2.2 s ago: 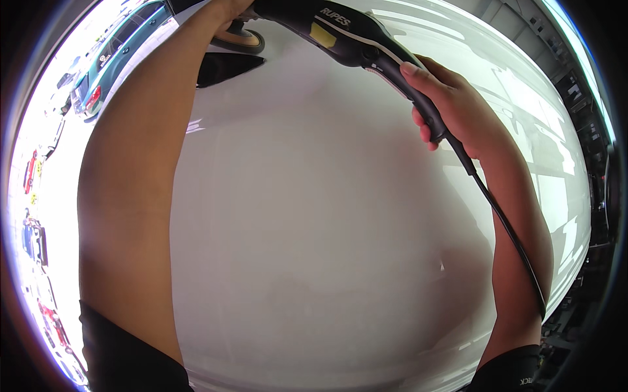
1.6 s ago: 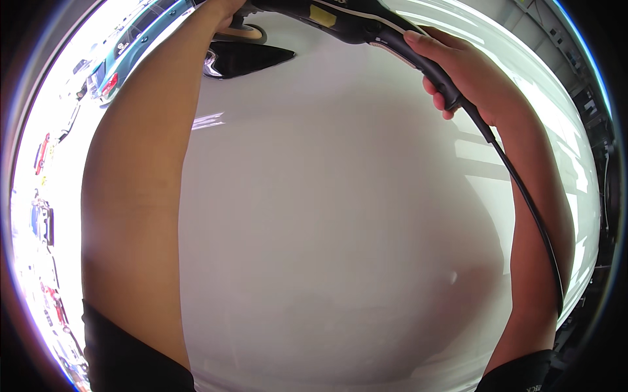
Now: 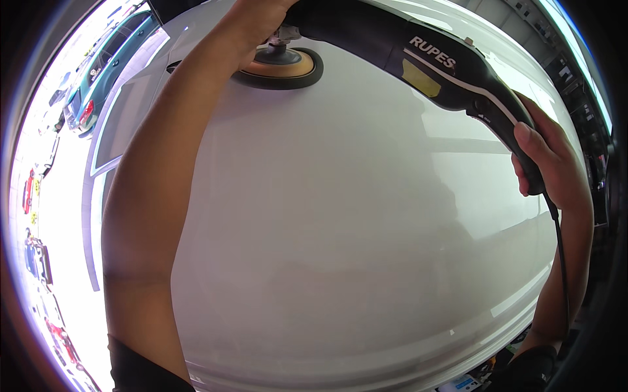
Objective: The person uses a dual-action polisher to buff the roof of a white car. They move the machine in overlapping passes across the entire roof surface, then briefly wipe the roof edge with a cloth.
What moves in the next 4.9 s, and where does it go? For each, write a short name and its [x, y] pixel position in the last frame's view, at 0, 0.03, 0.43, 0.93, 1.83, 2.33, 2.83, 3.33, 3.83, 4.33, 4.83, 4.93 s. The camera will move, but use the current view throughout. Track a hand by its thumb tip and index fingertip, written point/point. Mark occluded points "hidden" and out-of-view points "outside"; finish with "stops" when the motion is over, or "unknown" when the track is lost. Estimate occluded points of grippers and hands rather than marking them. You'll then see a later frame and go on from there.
black Rupes polisher: [397, 49] [394, 46] [381, 53] [360, 75] [152, 221] [295, 206] [200, 185] [174, 361] [292, 300] [206, 342] [271, 374] [289, 378]
left hand: outside outside outside [279, 22]/[246, 19] [101, 134]/[111, 111] [234, 71]/[238, 46] [147, 90]/[154, 68] [102, 296]/[97, 269] [199, 148]/[213, 115] [118, 225]/[125, 188] [151, 255]/[159, 202] [172, 256]/[184, 195]
right hand: [512, 113]/[497, 99] [510, 109]/[495, 96] [510, 114]/[494, 96] [512, 180]/[498, 131] [245, 352]/[246, 281] [385, 378]/[413, 307] [305, 353]/[335, 260] outside/[280, 382] outside/[381, 353] outside/[299, 380] outside outside

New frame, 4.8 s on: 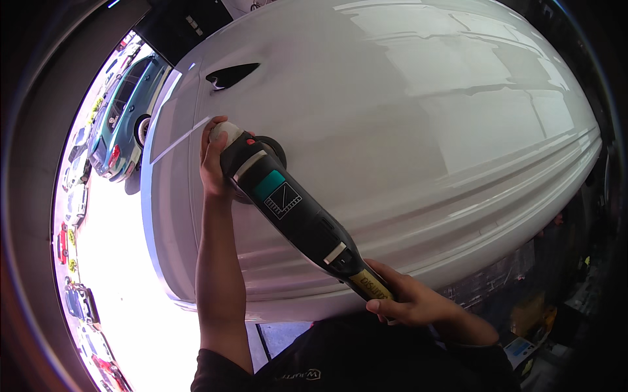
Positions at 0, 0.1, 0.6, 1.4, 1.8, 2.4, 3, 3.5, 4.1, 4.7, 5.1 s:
black Rupes polisher: [289, 208] [300, 202] [328, 196] [324, 193] [419, 197] [285, 232] [432, 191] [379, 204] [331, 212] [332, 189] [214, 254]
left hand: [220, 135]/[224, 118] [234, 125]/[239, 107] [265, 107]/[268, 90] [257, 118]/[258, 101] [374, 107]/[370, 91] [215, 167]/[219, 146] [396, 117]/[385, 97] [312, 136]/[305, 117] [256, 153]/[254, 136] [259, 132]/[256, 119] [153, 228]/[153, 216]
right hand: [366, 305]/[360, 263] [376, 306]/[368, 265] [390, 309]/[382, 270] [407, 299]/[402, 258] [471, 305]/[454, 280] [371, 316]/[363, 287] [462, 273]/[471, 240] [424, 279]/[444, 230] [384, 285]/[399, 235] [393, 263]/[401, 211] [318, 303]/[303, 261]

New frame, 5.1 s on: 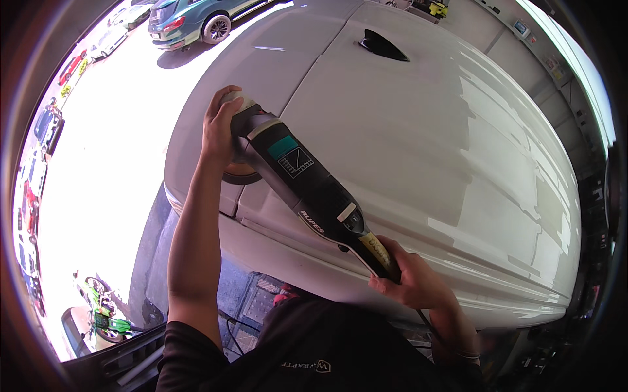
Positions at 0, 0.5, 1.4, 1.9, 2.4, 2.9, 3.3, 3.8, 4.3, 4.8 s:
black Rupes polisher: [299, 176] [279, 229] [297, 191] [280, 264] [302, 211] [306, 212] [286, 238] [270, 208] [314, 176] [289, 231]
left hand: [236, 100]/[240, 90] [210, 154]/[212, 133] [234, 115]/[237, 100] [207, 198]/[206, 172] [248, 132]/[250, 114] [257, 134]/[258, 115] [224, 161]/[226, 137] [211, 130]/[216, 112] [253, 107]/[253, 93] [215, 162]/[213, 140]
right hand: [370, 282]/[373, 239] [356, 322]/[361, 284] [369, 294]/[373, 254] [360, 336]/[362, 302] [350, 304]/[358, 273] [354, 303]/[362, 273] [344, 324]/[353, 289] [333, 305]/[339, 271] [379, 269]/[384, 238] [367, 310]/[370, 274]

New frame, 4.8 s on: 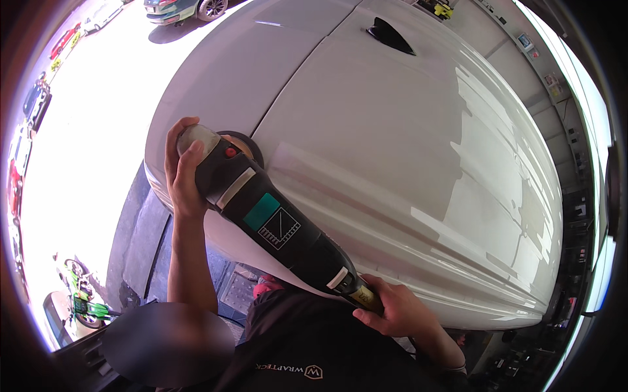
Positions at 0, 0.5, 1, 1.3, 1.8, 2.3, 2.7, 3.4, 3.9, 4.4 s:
black Rupes polisher: [277, 229] [305, 175] [322, 156] [383, 184] [479, 278] [476, 266] [472, 262] [460, 234] [442, 218] [503, 278]
left hand: [196, 144]/[195, 119] [240, 84]/[242, 70] [268, 66]/[268, 51] [357, 88]/[356, 69] [502, 211]/[495, 200] [477, 186]/[477, 182] [458, 178]/[460, 172] [396, 147]/[405, 139] [354, 139]/[362, 127] [506, 228]/[500, 221]
right hand: [356, 315]/[360, 276] [362, 277]/[374, 239] [368, 260]/[383, 225] [395, 291]/[415, 262] [449, 358]/[474, 340] [464, 346]/[487, 325] [476, 340]/[499, 315] [494, 310]/[510, 279] [493, 286]/[506, 252] [507, 341]/[523, 317]

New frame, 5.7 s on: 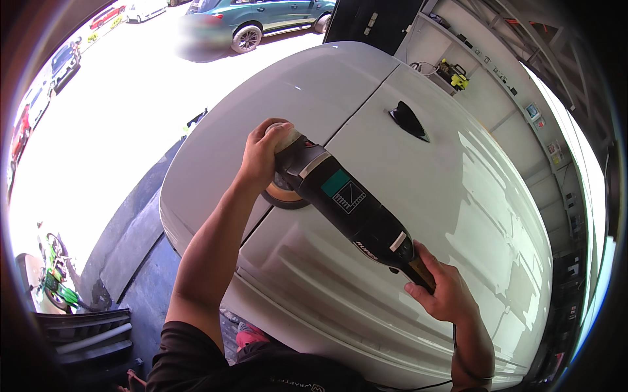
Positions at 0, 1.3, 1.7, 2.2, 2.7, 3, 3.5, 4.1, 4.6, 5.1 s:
black Rupes polisher: [345, 202] [324, 125] [302, 112] [278, 82] [282, 87] [258, 107] [279, 85] [278, 90] [251, 127] [241, 155]
left hand: [284, 124]/[292, 125] [180, 162]/[172, 154] [177, 210]/[161, 200] [180, 213]/[166, 203] [179, 208]/[165, 193] [208, 79]/[195, 72] [238, 54]/[238, 55] [232, 61]/[228, 52] [188, 96]/[194, 100] [170, 130]/[178, 132]
right hand: [408, 285]/[417, 238] [388, 187]/[392, 161] [368, 167]/[368, 141] [333, 126]/[336, 109] [342, 132]/[344, 113] [337, 148]/[337, 123] [340, 125]/[340, 106] [344, 130]/[343, 108] [340, 162]/[329, 132] [359, 187]/[336, 153]

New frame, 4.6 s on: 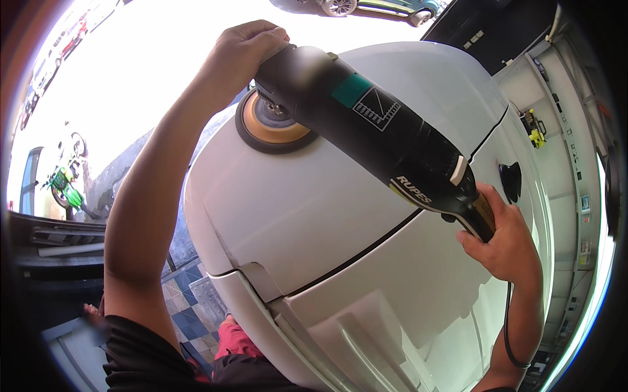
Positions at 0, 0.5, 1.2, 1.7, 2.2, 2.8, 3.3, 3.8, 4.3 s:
black Rupes polisher: [373, 129] [346, 171] [350, 226] [319, 211] [449, 253] [360, 158] [394, 277] [449, 256] [471, 258]
left hand: [280, 34]/[285, 44] [231, 81]/[245, 85] [207, 141]/[230, 142] [187, 133]/[209, 133] [387, 167]/[384, 160] [246, 67]/[264, 70] [269, 194]/[287, 187] [400, 159]/[399, 155] [430, 163]/[426, 161]
right hand: [463, 235]/[467, 187] [464, 272]/[465, 221] [469, 303]/[480, 254] [463, 289]/[463, 243] [491, 319]/[510, 287] [467, 263]/[470, 213] [474, 333]/[483, 297] [486, 330]/[501, 294] [498, 336]/[515, 301]

